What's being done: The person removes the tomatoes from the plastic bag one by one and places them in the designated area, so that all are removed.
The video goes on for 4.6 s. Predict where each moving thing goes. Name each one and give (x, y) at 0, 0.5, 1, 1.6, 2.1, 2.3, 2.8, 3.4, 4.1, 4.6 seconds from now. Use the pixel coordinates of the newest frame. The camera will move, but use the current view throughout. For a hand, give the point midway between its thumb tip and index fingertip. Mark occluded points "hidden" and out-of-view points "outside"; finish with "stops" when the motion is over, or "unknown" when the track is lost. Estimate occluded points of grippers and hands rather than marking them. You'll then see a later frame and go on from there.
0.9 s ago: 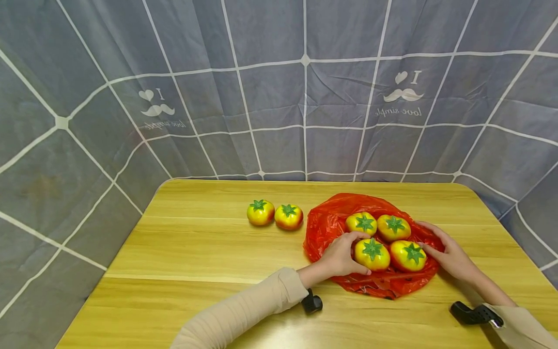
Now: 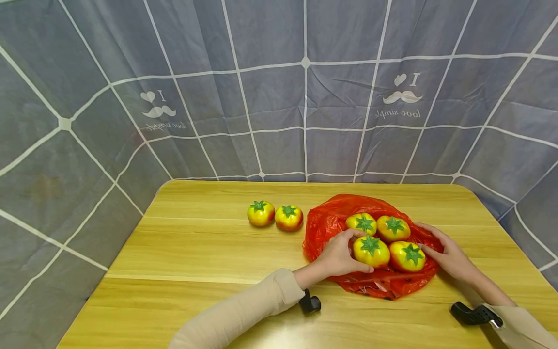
yellow-red tomato with green stem: (371, 252) (364, 244) (355, 239) (331, 231) (313, 223) (305, 224) (286, 224) (263, 223) (236, 220) (227, 218)
left hand: (367, 252) (359, 245) (352, 241) (328, 232) (309, 225) (302, 225) (282, 226) (259, 223) (232, 221) (222, 219)

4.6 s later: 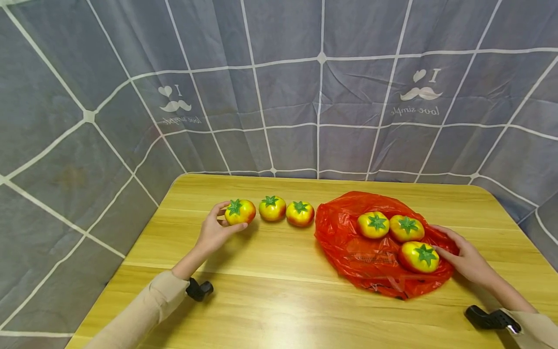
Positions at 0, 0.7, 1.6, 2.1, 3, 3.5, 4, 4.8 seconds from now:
left hand: (234, 213) (234, 206) (239, 207) (240, 207) (239, 206) (237, 203) (237, 197) (267, 203)

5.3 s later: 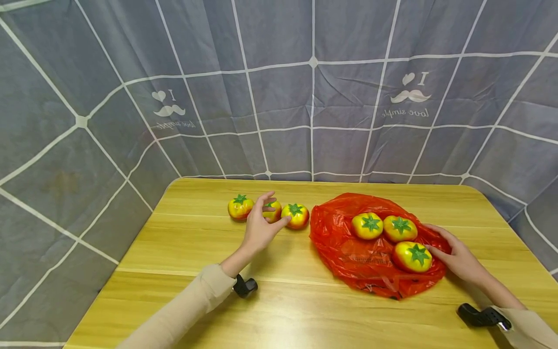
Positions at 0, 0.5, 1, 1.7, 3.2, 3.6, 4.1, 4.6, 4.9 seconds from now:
left hand: (279, 204) (304, 207) (325, 209) (350, 210) (361, 225) stops

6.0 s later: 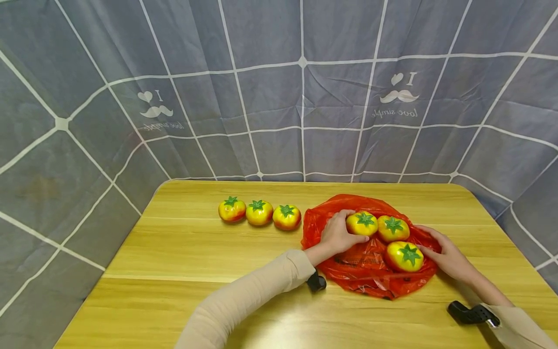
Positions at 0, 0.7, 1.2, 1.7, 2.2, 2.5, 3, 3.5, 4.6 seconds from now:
yellow-red tomato with green stem: (362, 225) (363, 215) (362, 215) (362, 215) (351, 210) (345, 212) (326, 217) (308, 224) (286, 238)
left hand: (359, 225) (359, 216) (359, 215) (358, 216) (348, 211) (340, 212) (323, 217) (304, 225) (283, 239)

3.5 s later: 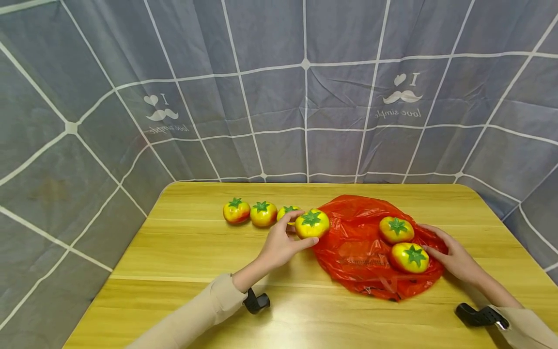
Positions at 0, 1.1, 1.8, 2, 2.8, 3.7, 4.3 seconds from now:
yellow-red tomato with green stem: (312, 225) (289, 238) stops
left hand: (308, 225) (287, 240) (286, 244) (286, 245) (282, 241) stops

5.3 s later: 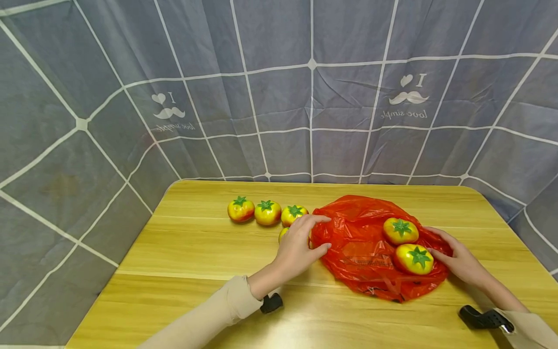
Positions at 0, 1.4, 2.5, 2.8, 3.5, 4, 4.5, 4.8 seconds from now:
left hand: (328, 232) (396, 234) (408, 251) (411, 254) (412, 258) (412, 259) (411, 258) (408, 258)

